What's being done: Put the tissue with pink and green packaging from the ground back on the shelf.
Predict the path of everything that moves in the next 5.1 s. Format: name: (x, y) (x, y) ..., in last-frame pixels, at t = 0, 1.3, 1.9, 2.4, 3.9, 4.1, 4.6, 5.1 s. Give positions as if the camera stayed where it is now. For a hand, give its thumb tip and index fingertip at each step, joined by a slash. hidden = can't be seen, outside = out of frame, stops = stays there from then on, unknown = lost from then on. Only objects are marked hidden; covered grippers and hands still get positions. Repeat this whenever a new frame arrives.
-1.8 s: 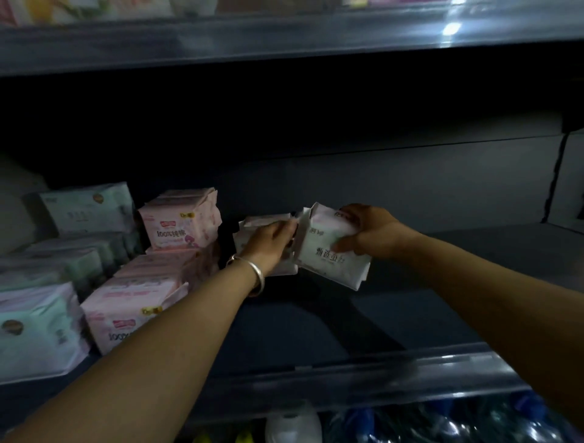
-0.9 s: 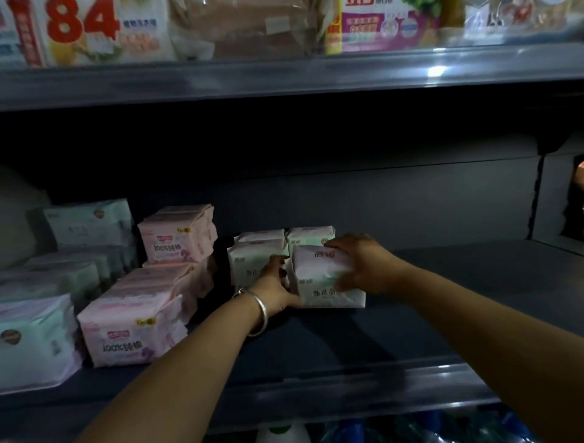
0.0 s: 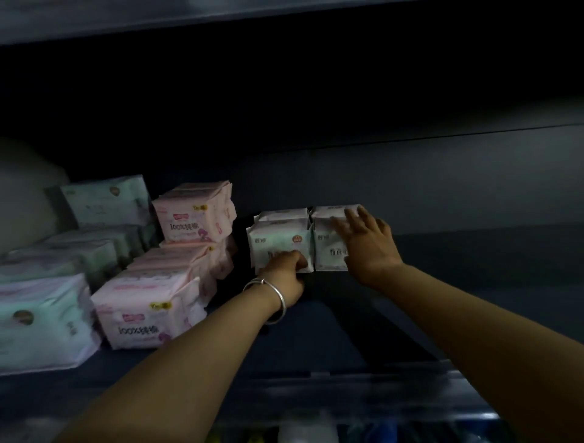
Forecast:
pink and green tissue pack: (334, 241) hidden (339, 229) stops
pink and green tissue pack: hidden outside outside outside (277, 277) (283, 273) (283, 270) (272, 256)
pink and green tissue pack: hidden outside outside outside (360, 275) (359, 274) (349, 266) (343, 257)
left hand: (299, 281)/(304, 264) outside outside outside (276, 286)/(286, 237) (283, 279)/(292, 231) (283, 272)/(294, 225) (308, 296)/(317, 248)
right hand: (342, 255)/(332, 209) outside outside outside (361, 275)/(354, 236) (361, 277)/(355, 234) (350, 259)/(339, 225) (348, 293)/(337, 249)

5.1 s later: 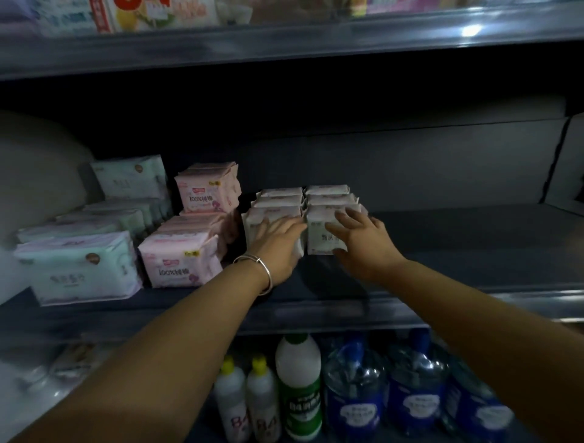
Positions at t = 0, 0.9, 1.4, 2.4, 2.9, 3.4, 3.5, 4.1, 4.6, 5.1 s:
pink and green tissue pack: outside outside outside outside outside outside outside (307, 320) (303, 200) (298, 217)
pink and green tissue pack: outside outside outside outside outside outside outside (405, 288) (387, 213) (362, 208)
left hand: (300, 250)/(308, 215) outside outside outside outside outside outside (300, 269)/(307, 248) (293, 180)/(287, 164) (303, 204)/(289, 190)
right hand: (329, 247)/(323, 216) outside outside outside outside outside/(373, 421) outside/(378, 396) (403, 272)/(397, 242) (386, 200)/(400, 192) (361, 193)/(374, 190)

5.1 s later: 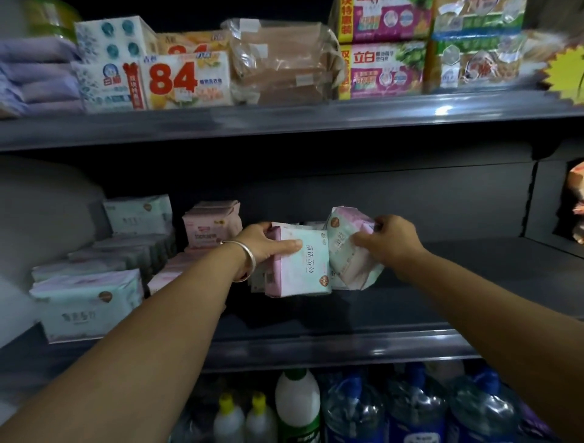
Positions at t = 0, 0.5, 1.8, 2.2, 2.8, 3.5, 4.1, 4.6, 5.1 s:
pink and green tissue pack: (297, 260) (279, 266) (267, 288) (262, 289) stops
pink and green tissue pack: (353, 248) (344, 255) (340, 273) (343, 280) (364, 278) (350, 266) (353, 269) (332, 283) (334, 290)
left hand: (301, 244)/(288, 230) (267, 275)/(264, 259) (251, 290)/(267, 257) (296, 278)/(304, 234) (357, 296)/(353, 248) (331, 260)/(337, 232) (297, 270)/(312, 250) (283, 294)/(303, 290) outside
right hand: (352, 235)/(364, 231) (344, 244)/(358, 239) (342, 261)/(350, 246) (350, 268)/(353, 259) (384, 255)/(368, 273) (380, 245)/(371, 258) (361, 273)/(374, 236) (348, 289)/(356, 246) outside

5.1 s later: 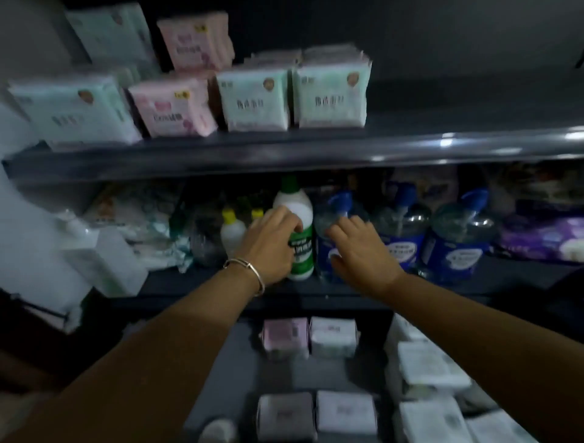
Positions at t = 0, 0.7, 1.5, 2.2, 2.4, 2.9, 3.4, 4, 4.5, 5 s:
pink and green tissue pack: (286, 417) (294, 418) (285, 291) (254, 19) outside outside (260, 22) (270, 11) (277, 29) (277, 31)
pink and green tissue pack: (347, 414) (337, 414) (367, 290) (385, 13) outside outside (333, 9) (332, 5) (333, 16) (329, 23)
left hand: (283, 246)/(294, 234) outside/(298, 391) (280, 292)/(291, 268) (268, 69)/(285, 44) (263, 26)/outside (267, 3)/outside (267, 34)/outside (270, 18)/outside (268, 20)/outside (274, 39)/outside
right hand: (339, 257)/(334, 243) outside/(335, 386) (359, 291)/(356, 269) (380, 57)/(376, 23) (371, 5)/outside outside (342, 32)/outside (336, 15)/outside (338, 21)/outside (333, 22)/outside

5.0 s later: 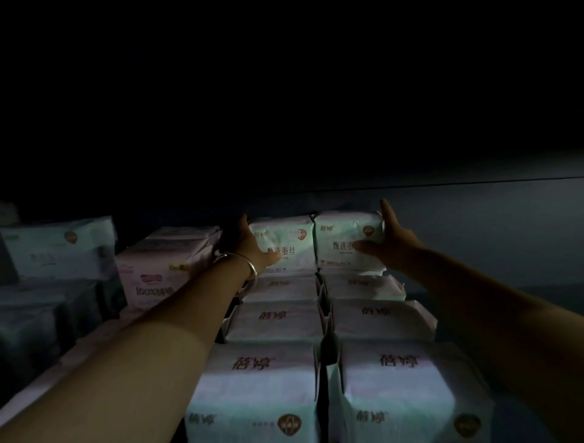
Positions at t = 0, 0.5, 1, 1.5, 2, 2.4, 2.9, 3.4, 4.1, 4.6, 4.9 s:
pink and green tissue pack: (283, 245) (276, 232) stops
pink and green tissue pack: (349, 242) (341, 226) stops
pink and green tissue pack: outside outside outside outside outside outside hidden hidden hidden (388, 270) (339, 242)
pink and green tissue pack: outside outside outside outside outside outside outside hidden outside (531, 291) (452, 248)
left hand: (279, 254)/(240, 210) (311, 281)/(295, 246) unknown
right hand: (357, 244)/(384, 198) (412, 283)/(406, 251) unknown

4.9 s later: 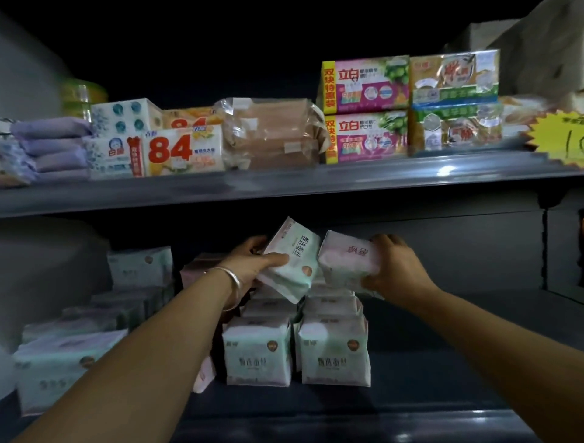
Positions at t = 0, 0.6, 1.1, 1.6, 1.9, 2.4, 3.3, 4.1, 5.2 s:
pink and green tissue pack: (290, 259) (282, 239) (283, 250) (281, 248) (274, 265) (277, 272) (267, 262) stops
pink and green tissue pack: (349, 262) (330, 256) (337, 255) (333, 252) (320, 262) (324, 265) (338, 273) (340, 268) (335, 264)
left hand: (287, 261)/(273, 241) (285, 240)/(275, 235) (285, 242)/(271, 237) (278, 263)/(273, 251) (280, 281)/(247, 246) (274, 285)/(264, 247) (327, 275)/(320, 252) (325, 283)/(322, 261) (324, 271)/(324, 250)
right hand: (364, 278)/(369, 245) (342, 269)/(349, 239) (348, 266)/(358, 237) (346, 266)/(353, 235) (332, 271)/(335, 244) (336, 277)/(342, 246) (343, 266)/(351, 243) (353, 286)/(353, 261) (342, 271)/(348, 259)

